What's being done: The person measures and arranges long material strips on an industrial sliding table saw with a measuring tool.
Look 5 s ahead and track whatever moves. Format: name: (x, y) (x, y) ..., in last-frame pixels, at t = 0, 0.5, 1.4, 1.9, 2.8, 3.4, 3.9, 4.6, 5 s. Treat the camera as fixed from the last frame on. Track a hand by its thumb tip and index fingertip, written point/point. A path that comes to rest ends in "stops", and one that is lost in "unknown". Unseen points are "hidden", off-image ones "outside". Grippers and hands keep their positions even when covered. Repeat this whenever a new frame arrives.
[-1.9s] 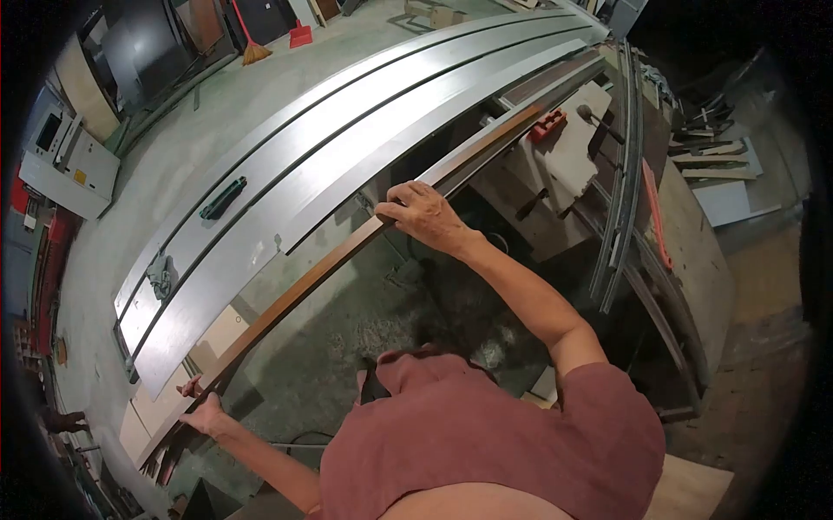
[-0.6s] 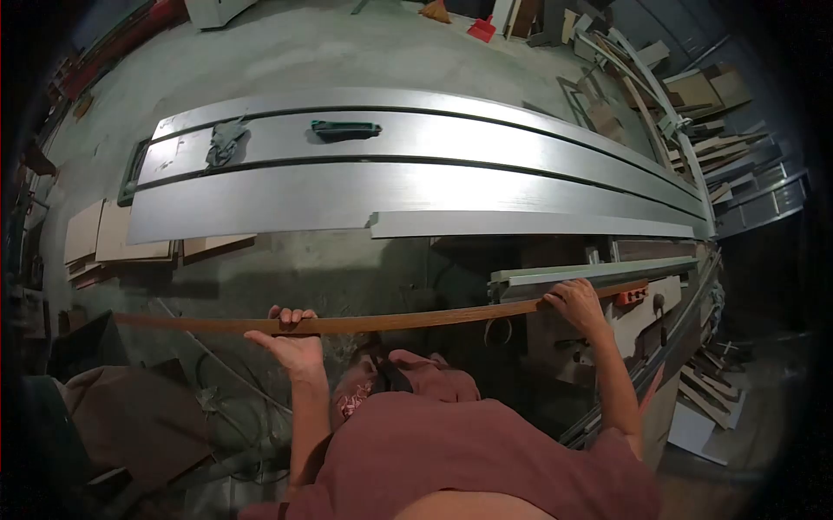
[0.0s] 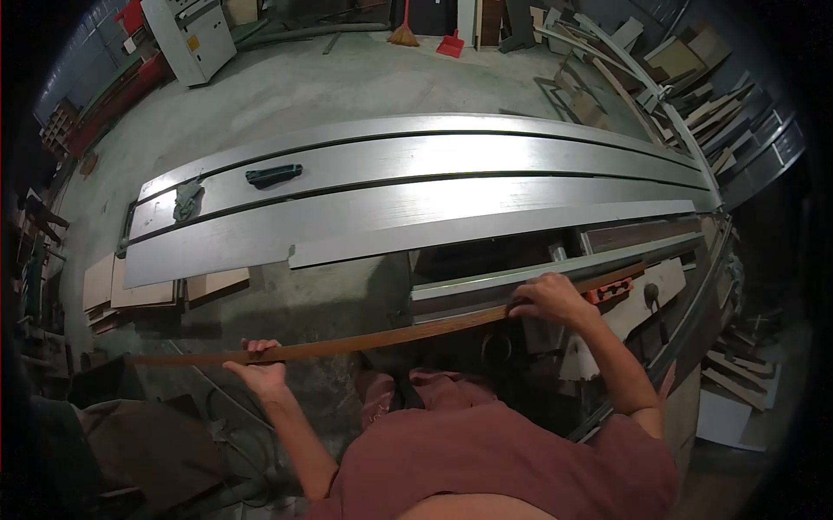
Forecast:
long brown wood-grain strip: (410, 334) (316, 348) (457, 325) (496, 310) (558, 298) (543, 303) (571, 293) (640, 272) (666, 266)
left hand: (223, 366)/(243, 340) (166, 372)/(181, 337) (141, 354)/(147, 353) (169, 348)/(175, 346) (273, 344)/(272, 349) (335, 338)/(335, 339) (406, 325)/(405, 330) (533, 307)/(517, 307) (593, 277)/(581, 295)
right hand: (515, 307)/(524, 298) (515, 315)/(511, 297) (535, 301)/(553, 298) (588, 275)/(599, 282) (651, 260)/(659, 264) (664, 261)/(670, 261) (663, 262)/(671, 256) (651, 272)/(652, 253) (651, 285)/(646, 268)

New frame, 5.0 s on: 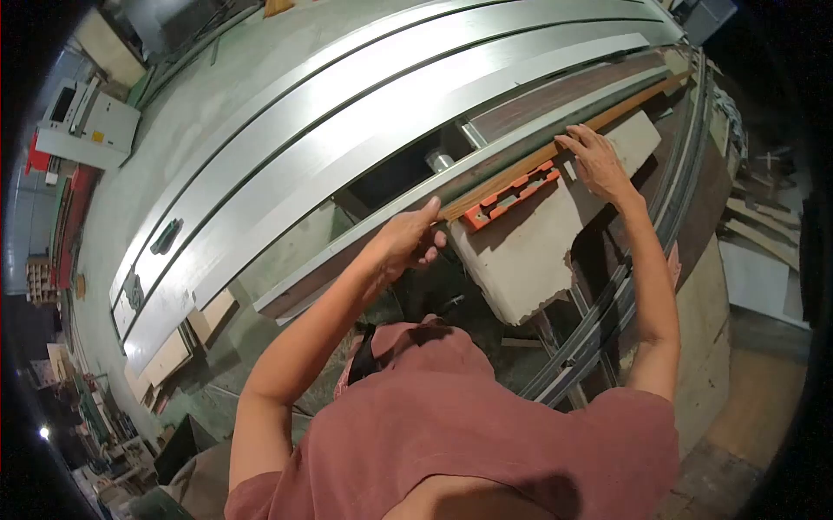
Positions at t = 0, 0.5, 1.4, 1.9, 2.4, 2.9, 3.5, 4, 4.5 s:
long brown wood-grain strip: (590, 125) (607, 119) (663, 106) (672, 237) (659, 247) (664, 253) stops
long dark gray strip: hidden hidden hidden hidden hidden (633, 335) (177, 507) (116, 324) (124, 408)
left hand: (437, 198)/(447, 220) (500, 140)/(503, 177) (594, 127)/(590, 163) (454, 275)/(475, 286) (310, 348)/(342, 350) (262, 393)/(293, 388) (217, 491)/(195, 474) (53, 409)/(51, 393) (89, 442)/(86, 421)
right hand: (582, 157)/(563, 136) (582, 160)/(565, 131) (633, 158)/(627, 148) (638, 349)/(636, 340) (564, 379)/(580, 370) (555, 412)/(565, 400) outside/(156, 507) (223, 456)/(223, 468) (150, 400)/(139, 400)

